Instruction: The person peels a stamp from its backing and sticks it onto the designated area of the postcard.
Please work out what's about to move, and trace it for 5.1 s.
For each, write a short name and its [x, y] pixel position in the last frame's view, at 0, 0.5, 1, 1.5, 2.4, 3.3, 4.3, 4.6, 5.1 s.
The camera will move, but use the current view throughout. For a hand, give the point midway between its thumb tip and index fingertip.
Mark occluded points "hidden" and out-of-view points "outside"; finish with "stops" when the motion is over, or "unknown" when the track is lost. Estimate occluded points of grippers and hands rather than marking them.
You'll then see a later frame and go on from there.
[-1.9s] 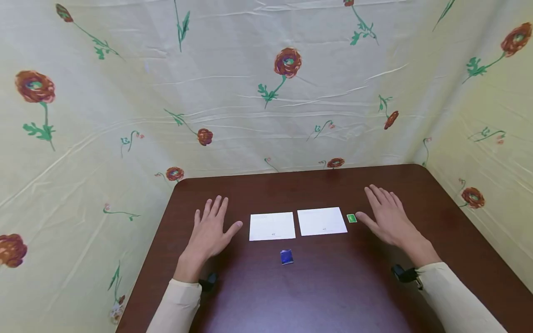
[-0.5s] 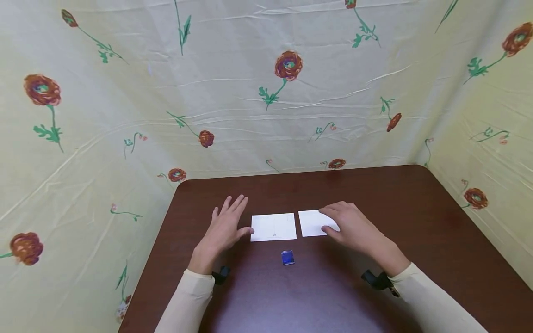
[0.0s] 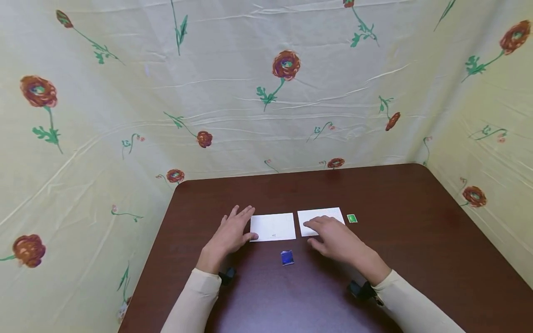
blue stamp: [287, 258] [287, 258] [287, 258] [286, 257] [287, 258] [283, 249] [282, 236] stops
right hand: [298, 232] [291, 244] [282, 252] [280, 253] [285, 252] [279, 242] [277, 231] stops

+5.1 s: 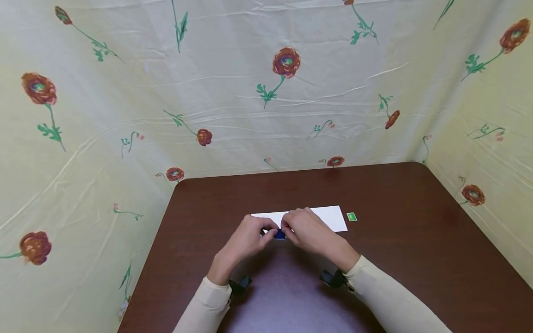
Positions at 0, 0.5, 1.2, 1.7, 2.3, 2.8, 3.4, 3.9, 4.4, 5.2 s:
blue stamp: [280, 235] [279, 233] [278, 232] [279, 232] [278, 231] [279, 231] [279, 230] [278, 227] [273, 225] [273, 225]
white stamp backing paper: hidden hidden hidden hidden hidden hidden [282, 230] [286, 225] [286, 230] [281, 258]
right hand: [276, 229] [277, 230] [275, 231] [274, 232] [274, 232] [274, 233] [279, 230] [285, 224] [285, 231] [279, 255]

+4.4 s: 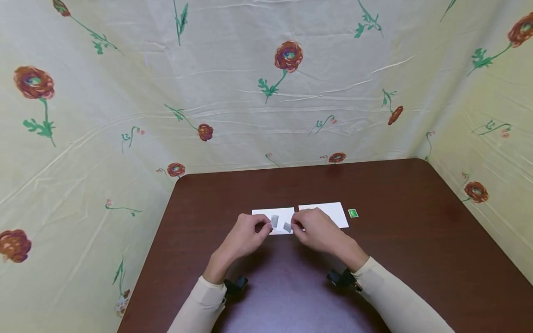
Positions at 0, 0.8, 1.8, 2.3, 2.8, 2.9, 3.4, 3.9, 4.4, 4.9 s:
blue stamp: [274, 221] [274, 222] [275, 222] [277, 224] [275, 226] [276, 226] [277, 229] [277, 227] [278, 210] [283, 203]
white stamp backing paper: [287, 227] [281, 254] [276, 264] stops
right hand: [286, 227] [279, 251] [279, 250] [274, 232] [271, 231] [271, 232] [273, 229] [276, 224] [276, 207] [278, 201]

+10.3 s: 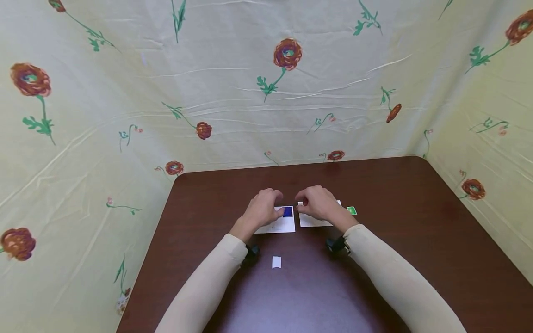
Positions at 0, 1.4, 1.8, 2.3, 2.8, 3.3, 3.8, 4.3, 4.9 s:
green stamp: [351, 211] hidden hidden [351, 211] [352, 210] [351, 211] [347, 212] [337, 213] [326, 222]
left hand: [275, 204] [293, 208] [296, 211] stops
right hand: [288, 204] [325, 199] [336, 204] [342, 209] [343, 209] [344, 208] [340, 209] [330, 211] [319, 219]

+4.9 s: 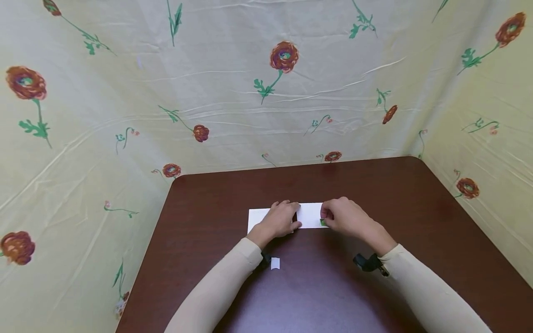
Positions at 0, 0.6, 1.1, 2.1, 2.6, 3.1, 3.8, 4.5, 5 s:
green stamp: [324, 222] [318, 220] [314, 220] [311, 220] stops
left hand: [293, 214] [296, 213] [303, 219] stops
right hand: [317, 219] [310, 218] [306, 219] stops

